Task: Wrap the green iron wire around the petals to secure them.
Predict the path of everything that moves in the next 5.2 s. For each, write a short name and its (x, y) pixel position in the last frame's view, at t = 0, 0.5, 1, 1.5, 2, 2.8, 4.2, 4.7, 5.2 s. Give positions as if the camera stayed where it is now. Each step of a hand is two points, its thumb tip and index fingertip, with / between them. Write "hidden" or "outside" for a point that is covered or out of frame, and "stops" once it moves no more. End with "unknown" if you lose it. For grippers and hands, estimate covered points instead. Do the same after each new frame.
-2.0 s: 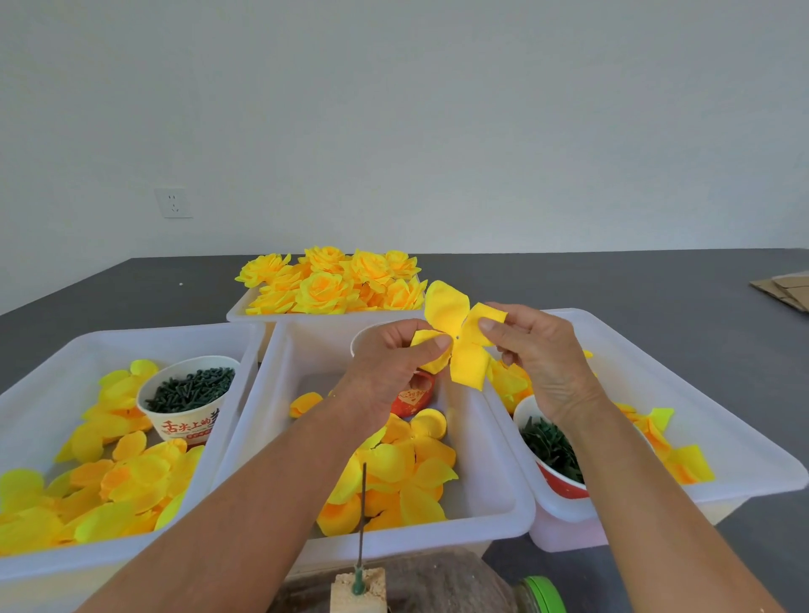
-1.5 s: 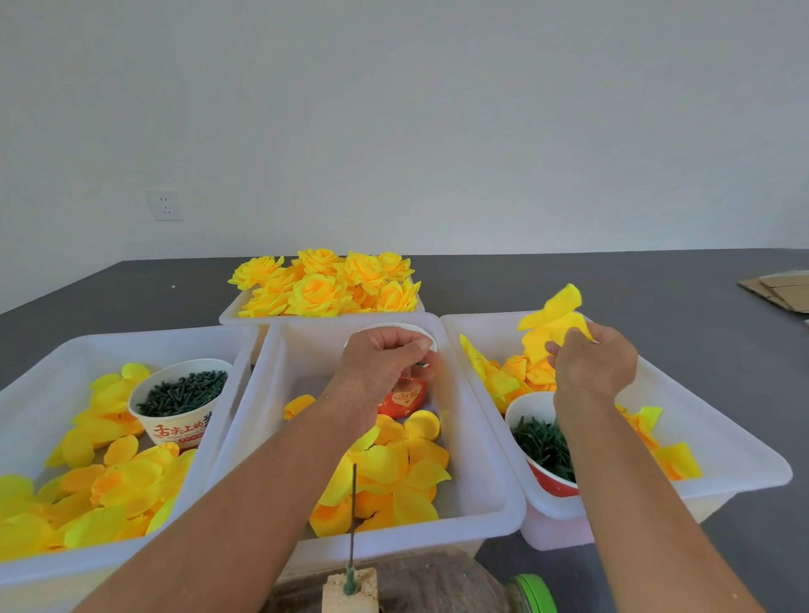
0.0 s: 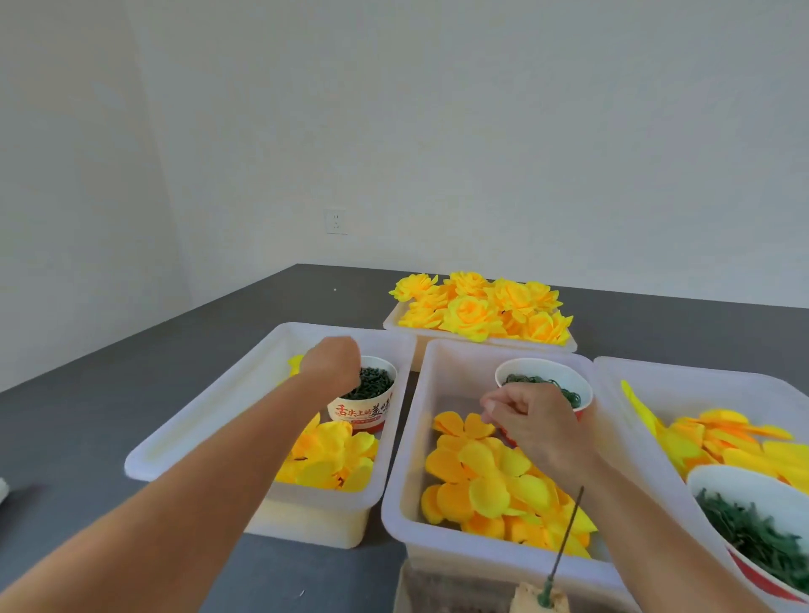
small green plastic tube: hidden hidden (389, 342) (513, 362) (595, 352) (612, 518) (609, 488) (576, 552) outside
left hand: (352, 371)/(350, 367) (359, 383)/(362, 384) (390, 348)/(394, 353) (509, 373)/(504, 380) (553, 390)/(552, 397) (596, 508)/(609, 507) (598, 519)/(595, 523) (561, 558)/(568, 536) (588, 569)/(582, 564)
right hand: (488, 404)/(480, 415) (488, 406)/(479, 413) (493, 409)/(483, 413) (509, 370)/(507, 355) (572, 349)/(580, 354) (596, 490)/(592, 493) (593, 501)/(577, 440) (549, 553)/(561, 526) (535, 585)/(539, 585)

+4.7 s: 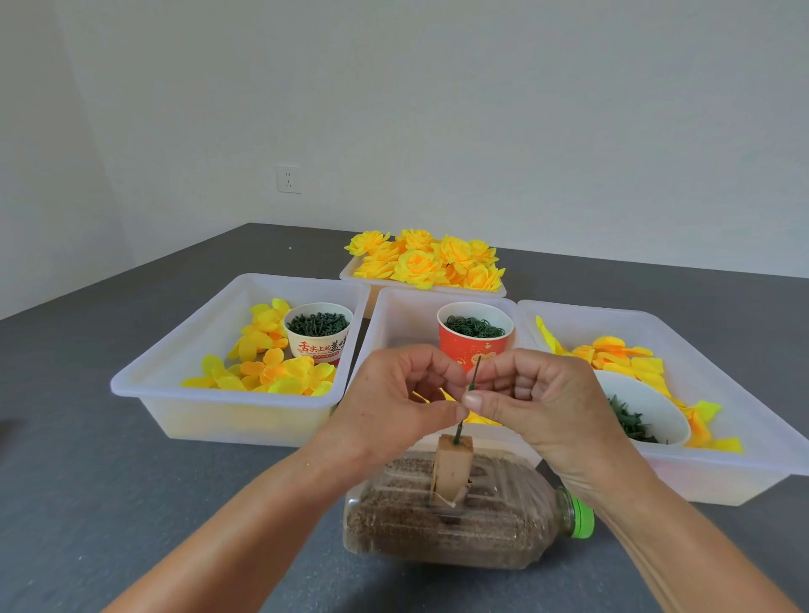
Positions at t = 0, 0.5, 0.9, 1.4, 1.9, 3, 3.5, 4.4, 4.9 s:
small green plastic tube: (470, 391) (462, 428) stops
small yellow four-petal layer: hidden hidden hidden hidden hidden hidden (315, 335) (379, 277) (484, 297)
left hand: (467, 411)/(470, 392) (482, 412)/(476, 404) (457, 379)/(454, 390) (323, 395)/(284, 386) (279, 361)/(282, 366) (302, 364)/(319, 364) (291, 330)/(286, 332) (351, 300)/(339, 293) (447, 318)/(437, 310)
right hand: (458, 405)/(465, 384) (447, 422)/(449, 419) (444, 429)/(452, 428) (447, 432)/(460, 434) (448, 431)/(457, 432) (449, 431)/(458, 431) (449, 432)/(458, 432) (484, 410)/(471, 386) (473, 297)/(478, 302)

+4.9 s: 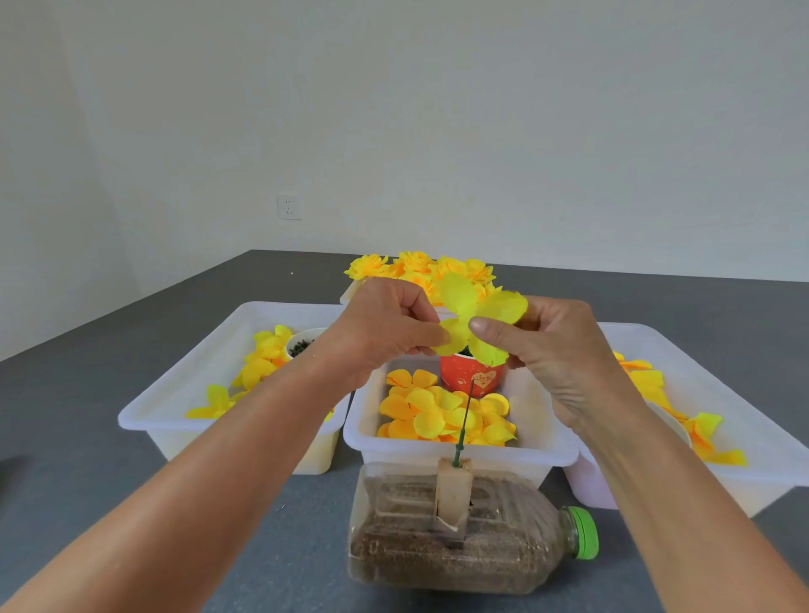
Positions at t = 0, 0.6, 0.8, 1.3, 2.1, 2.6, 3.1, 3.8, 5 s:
small yellow four-petal layer: (475, 321) (484, 349) (481, 368) (473, 393) (471, 389) (471, 410) (465, 432) (459, 458) (457, 468)
left hand: (442, 342)/(431, 336) (484, 344)/(475, 337) (445, 362)/(472, 350) (462, 391)/(468, 363) (451, 389)/(468, 364) (453, 402)/(466, 388) (449, 426)/(458, 414) (405, 452)/(445, 444) (463, 447)/(466, 440)
right hand: (464, 322)/(469, 326) (481, 358)/(485, 345) (482, 373)/(489, 356) (473, 388)/(476, 373) (478, 380)/(475, 371) (483, 398)/(480, 387) (477, 421)/(474, 410) (466, 454)/(466, 448) (455, 447)/(456, 451)

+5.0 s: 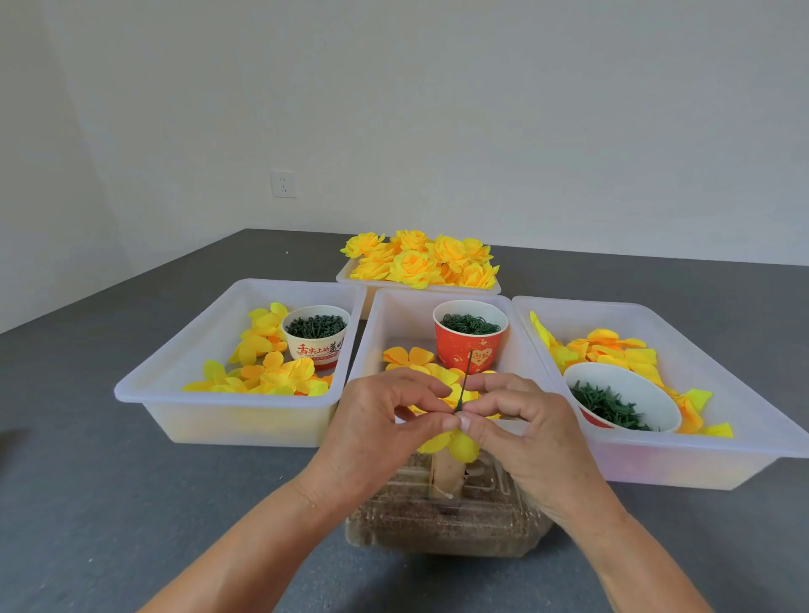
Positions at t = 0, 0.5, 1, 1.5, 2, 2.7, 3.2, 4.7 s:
round green plastic spacer: hidden hidden hidden hidden hidden hidden (463, 298) (477, 351)
left hand: (460, 418)/(462, 411) (467, 412)/(466, 404) (467, 409)/(466, 405) (436, 340)/(440, 346) (440, 348)/(441, 356) (438, 348)/(439, 353) (442, 299)/(444, 286) (482, 371)/(481, 368)
right hand: (451, 418)/(452, 421) (471, 402)/(464, 395) (487, 333)/(482, 330) (482, 316)/(474, 320) (468, 330)/(473, 331) (466, 321)/(471, 321) (467, 299)/(456, 289) (474, 369)/(469, 344)

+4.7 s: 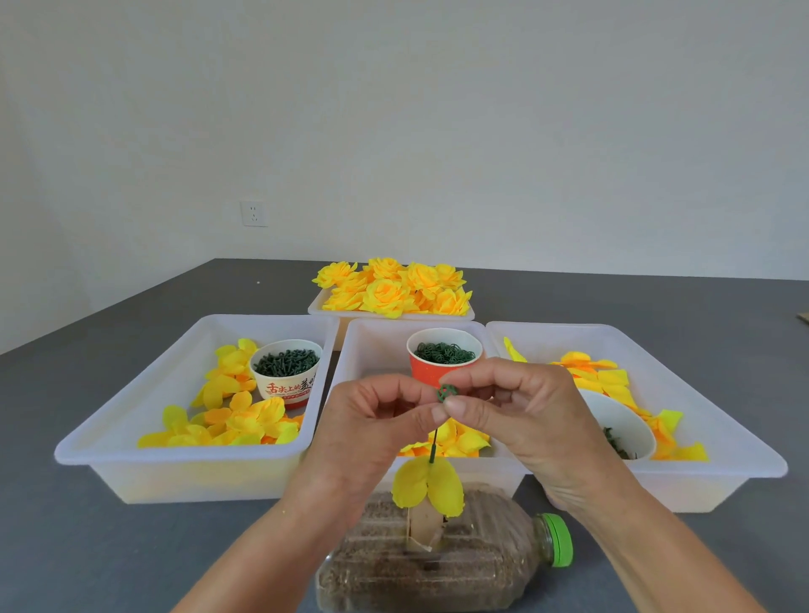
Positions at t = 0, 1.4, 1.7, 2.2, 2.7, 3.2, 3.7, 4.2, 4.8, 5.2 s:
round green plastic spacer: (447, 394) (434, 421) (432, 445) (430, 454) (429, 454) (429, 456) (429, 465) stops
left hand: (453, 417)/(452, 413) (436, 431)/(432, 436) (430, 425)/(428, 441) (430, 438)/(426, 444) (429, 442)/(429, 450) (422, 453)/(425, 464) (420, 455)/(411, 470) (442, 460)/(440, 452) (426, 447)/(438, 450) (421, 471)/(431, 457)
right hand: (445, 414)/(440, 388) (430, 441)/(430, 418) (423, 466)/(425, 448) (422, 469)/(425, 461) (424, 465)/(426, 455) (420, 464)/(425, 458) (434, 455)/(432, 461) (434, 464)/(435, 467) (442, 478)/(442, 471) (433, 478)/(434, 467)

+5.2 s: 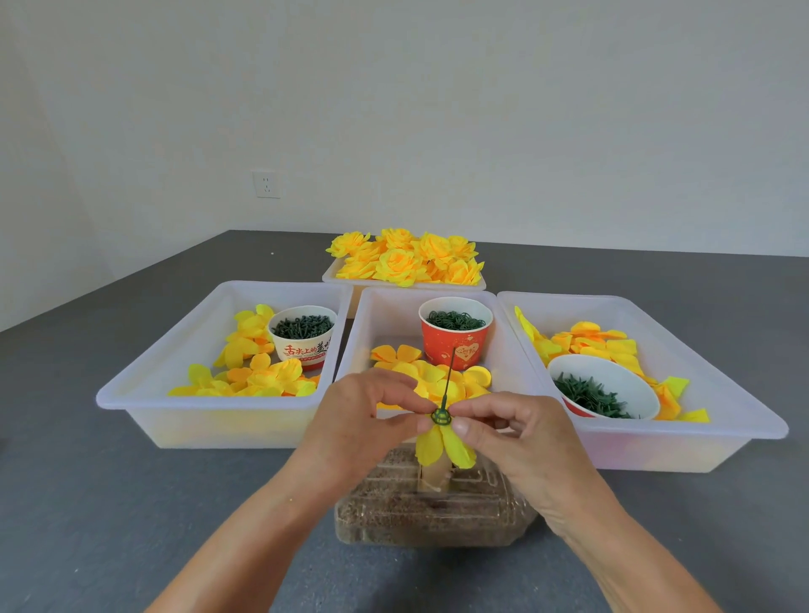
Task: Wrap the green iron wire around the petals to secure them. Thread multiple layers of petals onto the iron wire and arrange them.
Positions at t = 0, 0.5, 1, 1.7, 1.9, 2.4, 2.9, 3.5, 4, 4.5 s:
large rounded yellow four-petal layer: hidden hidden hidden hidden hidden hidden (428, 338) (425, 345) (451, 355) (471, 340)
left hand: (433, 419)/(441, 406) (438, 415)/(444, 410) (445, 413)/(443, 402) (454, 414)/(448, 410) (457, 417)/(448, 412) (447, 417)/(449, 410) (409, 333)/(373, 300) (415, 334)/(418, 336) (439, 345)/(442, 334) (445, 363)/(424, 372)
right hand: (443, 425)/(445, 413) (434, 415)/(438, 416) (438, 415)/(442, 413) (472, 373)/(473, 371) (463, 362)/(463, 361) (444, 388)/(456, 384) (438, 357)/(441, 350) (429, 347)/(429, 347) (450, 357)/(448, 348) (462, 340)/(470, 338)

